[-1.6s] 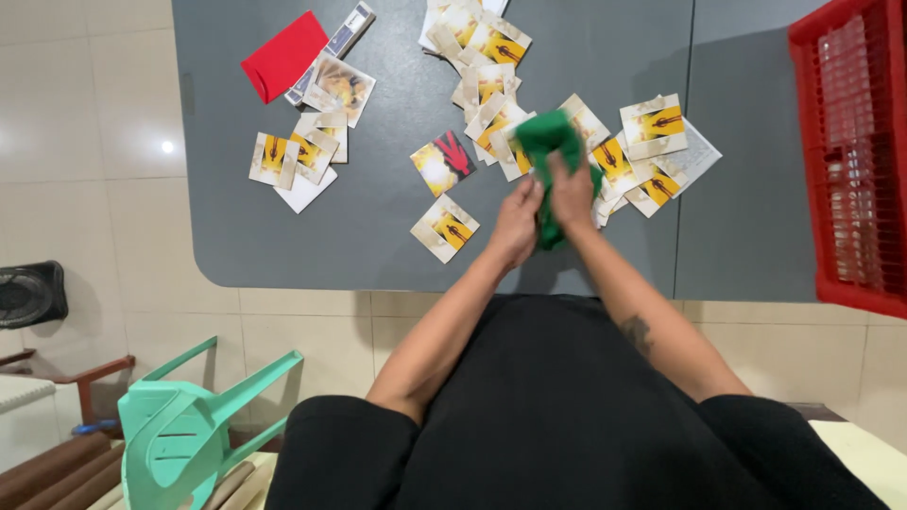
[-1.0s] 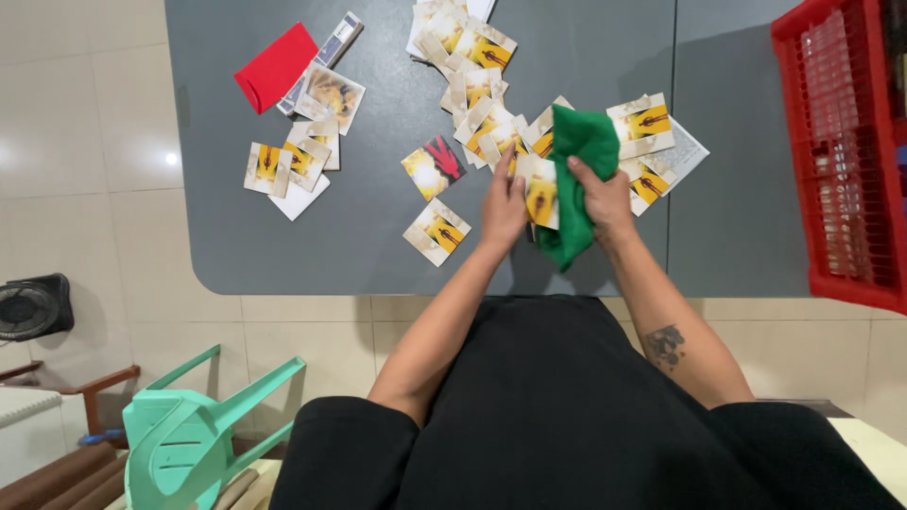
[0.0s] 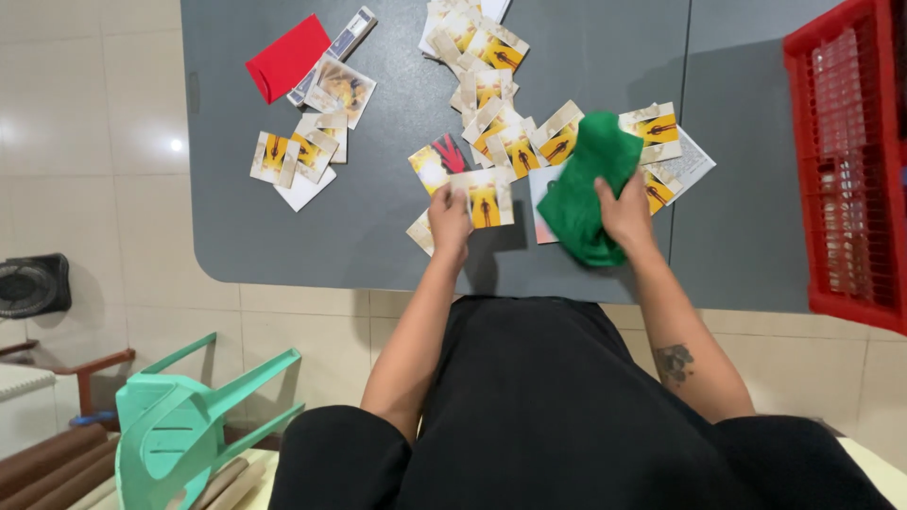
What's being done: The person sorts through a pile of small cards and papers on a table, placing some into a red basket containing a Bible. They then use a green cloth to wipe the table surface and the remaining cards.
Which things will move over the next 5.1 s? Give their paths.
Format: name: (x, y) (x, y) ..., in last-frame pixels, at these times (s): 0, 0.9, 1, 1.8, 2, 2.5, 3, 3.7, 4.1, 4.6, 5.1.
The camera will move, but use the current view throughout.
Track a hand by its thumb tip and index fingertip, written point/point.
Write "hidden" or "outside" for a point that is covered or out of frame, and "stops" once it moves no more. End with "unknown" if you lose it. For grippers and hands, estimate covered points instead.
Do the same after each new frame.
green cloth: (588, 191) (593, 173) (593, 173) (593, 173) (593, 173) (609, 174) (624, 167) (584, 174) (586, 176) (549, 182) (532, 216)
square yellow picture card: (482, 198) (425, 212) (424, 212) (443, 221) stops
square yellow picture card: (439, 162) (439, 162) (439, 162) (438, 145) (443, 146) (447, 158) (459, 122) (564, 180) (564, 181) (534, 178) (504, 176)
left hand: (459, 191)/(456, 184) (419, 234)/(391, 220) (421, 233)/(390, 217) (436, 167)/(400, 138) (441, 169)/(409, 138) (444, 176)/(404, 142) (449, 123)/(435, 105) (555, 152)/(591, 146) (539, 148)/(582, 155) (551, 166)/(540, 123) (495, 134)/(523, 163)
right hand: (600, 175)/(602, 173) (450, 209)/(449, 198) (447, 211)/(447, 199) (459, 216)/(463, 197) (471, 219)/(472, 199) (555, 178)/(594, 114) (646, 145)/(650, 121) (589, 155)/(602, 131) (599, 136)/(593, 131) (552, 182)/(568, 140) (551, 213)/(543, 205)

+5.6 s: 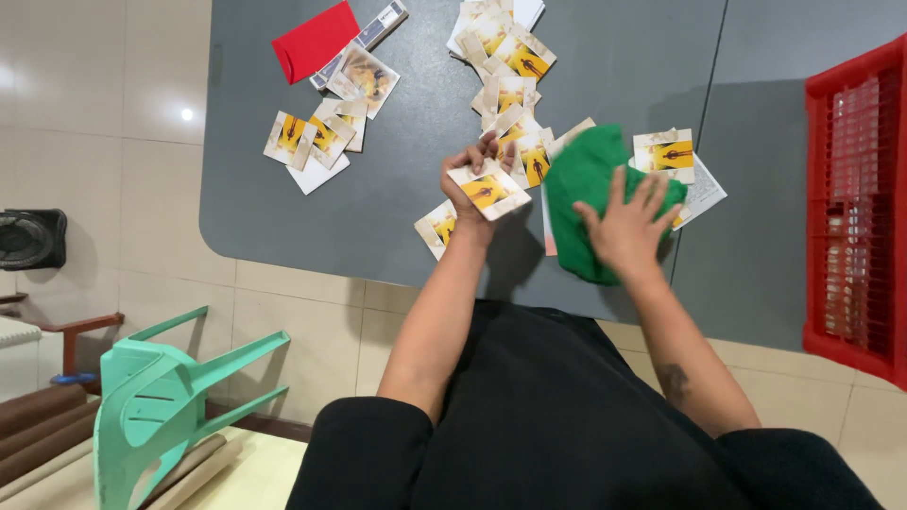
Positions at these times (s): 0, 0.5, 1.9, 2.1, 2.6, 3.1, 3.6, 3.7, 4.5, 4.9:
green cloth: (602, 201) (591, 189) (602, 196) (610, 211) (607, 218) (577, 176) (586, 177) (589, 168) (605, 172) (589, 138)
square yellow picture card: (488, 188) (468, 204) (449, 227) stops
square yellow picture card: (531, 160) (531, 160) (531, 160) (541, 161) (535, 166) (563, 195) (555, 185) (553, 183) (535, 164) (569, 190)
left hand: (462, 154)/(473, 172) (445, 207)/(437, 183) (511, 182)/(492, 168) (550, 177)/(508, 157) (532, 183)/(523, 182) (571, 205)/(580, 185) (563, 177)/(565, 196) (551, 163)/(564, 161) (515, 116)/(548, 91) (553, 158)/(593, 139)
right hand: (582, 197)/(622, 165) (483, 203)/(485, 210) (559, 215)/(598, 137) (577, 249)/(612, 171) (614, 214)/(630, 206) (590, 147)/(584, 158) (603, 146)/(605, 147) (609, 145)/(615, 152) (647, 167)/(638, 156) (591, 134)/(615, 106)

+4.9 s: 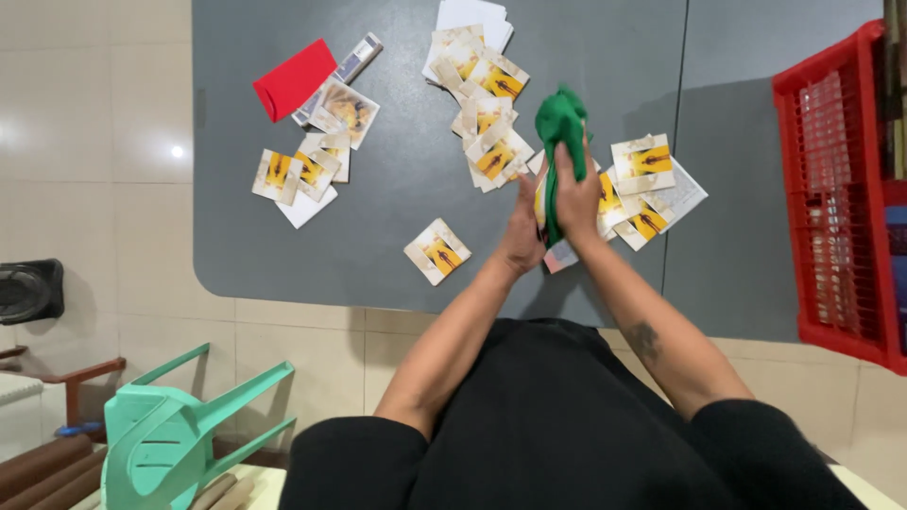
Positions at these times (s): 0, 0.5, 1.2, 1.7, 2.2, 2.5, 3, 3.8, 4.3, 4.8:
green cloth: (560, 149) (577, 164) (549, 166) (549, 166) (549, 166) (549, 166) (564, 163) (610, 195) (537, 190) (556, 193)
square yellow picture card: (541, 203) (536, 188) (480, 180) (413, 232) (408, 236) (408, 237) (426, 242) stops
square yellow picture card: (497, 154) (497, 154) (497, 154) (497, 154) (497, 154) (497, 154) (497, 154) (493, 153) (512, 170) (533, 188)
left hand: (518, 176)/(558, 153) (514, 164)/(528, 163) (446, 161)/(467, 167) (399, 226)/(394, 223) (402, 251)/(378, 234) (405, 251)/(379, 234) (460, 173)/(444, 145) (477, 147)/(468, 143) (530, 186)/(536, 166) (540, 207)/(544, 188)
right hand: (553, 150)/(574, 120) (577, 151)/(590, 148) (509, 194)/(504, 178) (440, 225)/(437, 212) (433, 226)/(431, 218) (432, 232)/(430, 222) (539, 195)/(544, 157) (622, 174)/(622, 167) (537, 149)/(542, 132) (564, 148)/(566, 154)

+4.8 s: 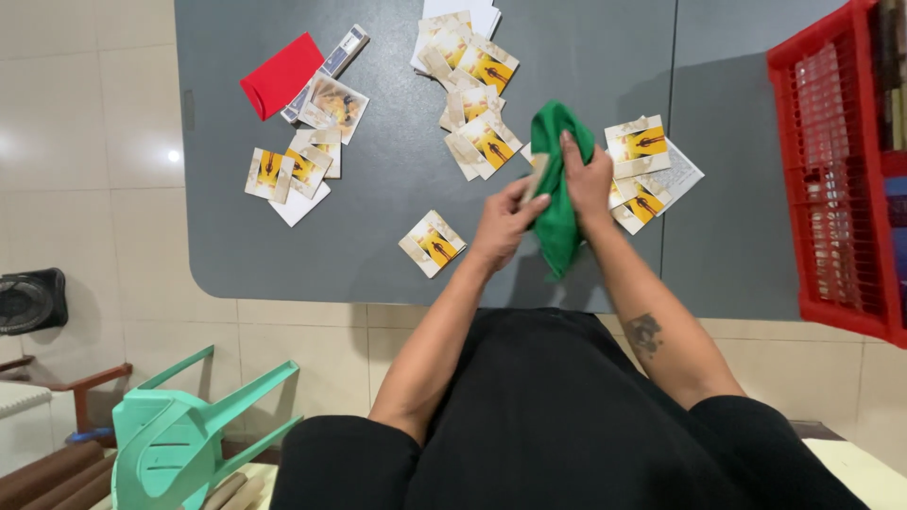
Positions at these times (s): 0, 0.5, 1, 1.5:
green cloth: (558, 184) (558, 198) (565, 188) (527, 173)
square yellow picture card: (536, 180) (559, 189) (475, 174) (441, 187)
left hand: (545, 200)/(548, 181) (551, 179)/(519, 145) (448, 173)/(448, 164) (409, 196)/(407, 188)
right hand: (568, 139)/(569, 145) (590, 177)/(547, 167) (572, 163)/(570, 153) (455, 188)/(456, 176)

